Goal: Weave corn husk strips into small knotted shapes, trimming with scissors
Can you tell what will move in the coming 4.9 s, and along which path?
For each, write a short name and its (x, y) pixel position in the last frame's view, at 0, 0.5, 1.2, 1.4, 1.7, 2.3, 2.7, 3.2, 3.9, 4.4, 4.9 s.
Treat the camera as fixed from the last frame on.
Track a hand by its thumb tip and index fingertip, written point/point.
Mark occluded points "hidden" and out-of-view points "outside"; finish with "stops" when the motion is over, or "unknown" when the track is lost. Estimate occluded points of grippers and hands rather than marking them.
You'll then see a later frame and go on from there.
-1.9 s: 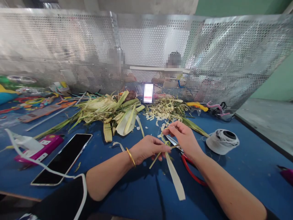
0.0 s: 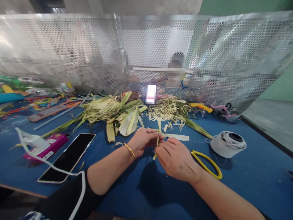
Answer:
knotted corn husk strips: (160, 134) (161, 133) (164, 136) (166, 143) (169, 149) (165, 140) (165, 137) (161, 133) (160, 133) (162, 136) (168, 148)
left hand: (165, 134)/(161, 136) (161, 130)/(160, 133) (163, 134)/(160, 138) (169, 147)/(166, 150) (173, 156)/(169, 158) (173, 142)/(170, 149) (171, 141)/(166, 146) (166, 137)/(164, 136) (163, 135)/(163, 135) (163, 133)/(162, 138) (175, 152)/(170, 161)
right hand: (158, 152)/(159, 157) (164, 141)/(159, 133) (169, 135)/(172, 142) (168, 133)/(167, 135) (166, 138)/(168, 142) (171, 139)/(173, 144) (172, 132)/(169, 133) (160, 149)/(160, 153) (162, 143)/(158, 140) (165, 140)/(170, 149) (165, 138)/(169, 144)

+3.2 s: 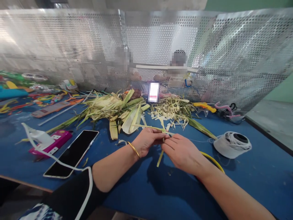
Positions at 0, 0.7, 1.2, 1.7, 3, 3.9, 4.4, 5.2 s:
knotted corn husk strips: (165, 132) (164, 131) (166, 135) (172, 147) (170, 138) (167, 129) (165, 134) (169, 137)
left hand: (171, 135)/(168, 135) (167, 133)/(167, 133) (167, 132)/(165, 136) (179, 151)/(174, 159) (173, 141)/(173, 144) (168, 130)/(167, 130) (167, 132)/(165, 132) (171, 138)/(172, 141)
right hand: (164, 147)/(164, 151) (167, 142)/(162, 138) (168, 139)/(174, 148) (169, 136)/(173, 142) (173, 129)/(177, 137) (172, 133)/(170, 136) (167, 140)/(168, 149) (174, 126)/(171, 134)

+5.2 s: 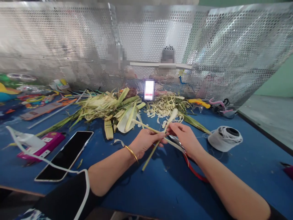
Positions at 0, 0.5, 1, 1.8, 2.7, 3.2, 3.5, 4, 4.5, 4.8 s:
knotted corn husk strips: (164, 134) (166, 126) (163, 131) (168, 151) (158, 132) (158, 130) (160, 130) (158, 130) (157, 129) (164, 132)
left hand: (166, 135)/(167, 138) (158, 124)/(162, 125) (164, 130)/(165, 133) (173, 153)/(172, 160) (160, 133)/(162, 133) (164, 133)/(161, 133) (164, 133)/(164, 129) (161, 131)/(160, 130) (164, 132)/(161, 132) (166, 137)/(168, 140)
right hand: (168, 124)/(166, 131) (172, 125)/(169, 128) (169, 129)/(166, 130) (164, 131)/(167, 137) (162, 136)/(163, 140) (155, 145)/(151, 145) (163, 134)/(161, 135) (164, 132)/(165, 136) (162, 136)/(158, 137) (168, 128)/(171, 134)

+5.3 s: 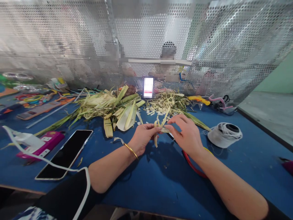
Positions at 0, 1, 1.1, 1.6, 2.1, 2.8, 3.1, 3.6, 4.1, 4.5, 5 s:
knotted corn husk strips: (160, 128) (160, 128) (160, 129) (161, 128) (164, 131) (168, 137) (167, 137) (162, 132) (160, 129) (160, 129) (158, 126)
left hand: (163, 128)/(162, 131) (161, 128)/(160, 130) (162, 128)/(160, 131) (161, 130)/(161, 131) (162, 136)/(165, 139) (173, 141)/(170, 146) (171, 141)/(167, 147) (167, 135)/(165, 139) (165, 133)/(163, 135) (166, 129)/(164, 133) (158, 120)/(159, 127)
right hand: (167, 125)/(168, 126) (171, 122)/(169, 123) (168, 124)/(166, 128) (164, 130)/(167, 137) (167, 127)/(165, 131) (173, 121)/(172, 125) (173, 120)/(172, 123) (169, 126)/(167, 129) (158, 142)/(156, 143) (157, 147)/(158, 151) (162, 132)/(164, 131)

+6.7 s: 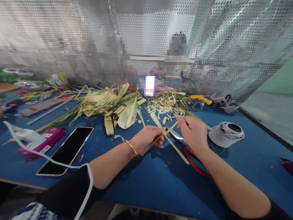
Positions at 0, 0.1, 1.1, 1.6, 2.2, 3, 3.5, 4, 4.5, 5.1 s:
knotted corn husk strips: (164, 133) (165, 135) (166, 134) (161, 122) (160, 123) (161, 127) (161, 121) (171, 126) (166, 130) (162, 126)
left hand: (166, 128)/(170, 137) (167, 130)/(170, 138) (170, 136)/(168, 140) (167, 125)/(165, 124) (162, 125)/(160, 127) (162, 123)/(159, 128) (161, 121)/(164, 122) (159, 115)/(163, 123) (168, 131)/(171, 132) (163, 126)/(163, 128)
right hand: (176, 117)/(178, 129) (174, 119)/(175, 126) (169, 129)/(172, 135) (160, 133)/(162, 140) (167, 126)/(167, 125) (168, 129)/(169, 137) (168, 122)/(167, 126) (173, 119)/(174, 122) (168, 124)/(167, 126) (164, 131)/(167, 137)

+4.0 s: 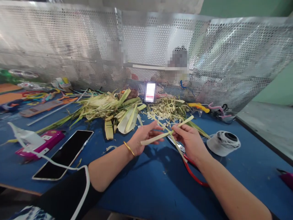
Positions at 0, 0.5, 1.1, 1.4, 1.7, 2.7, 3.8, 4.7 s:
knotted corn husk strips: (170, 133) (166, 136) (161, 132) (164, 141) (164, 145) (160, 134) (159, 134) (159, 132)
left hand: (158, 122)/(163, 130) (167, 137)/(170, 138) (162, 133)/(162, 134) (172, 147)/(171, 155) (166, 139)/(169, 150) (168, 138)/(166, 138) (165, 134)/(162, 139) (161, 131)/(160, 133)
right hand: (172, 126)/(173, 129) (167, 130)/(166, 133) (163, 138)/(166, 144) (163, 137)/(162, 136) (167, 135)/(168, 138) (157, 146)/(156, 148) (162, 138)/(160, 140) (166, 134)/(166, 134)

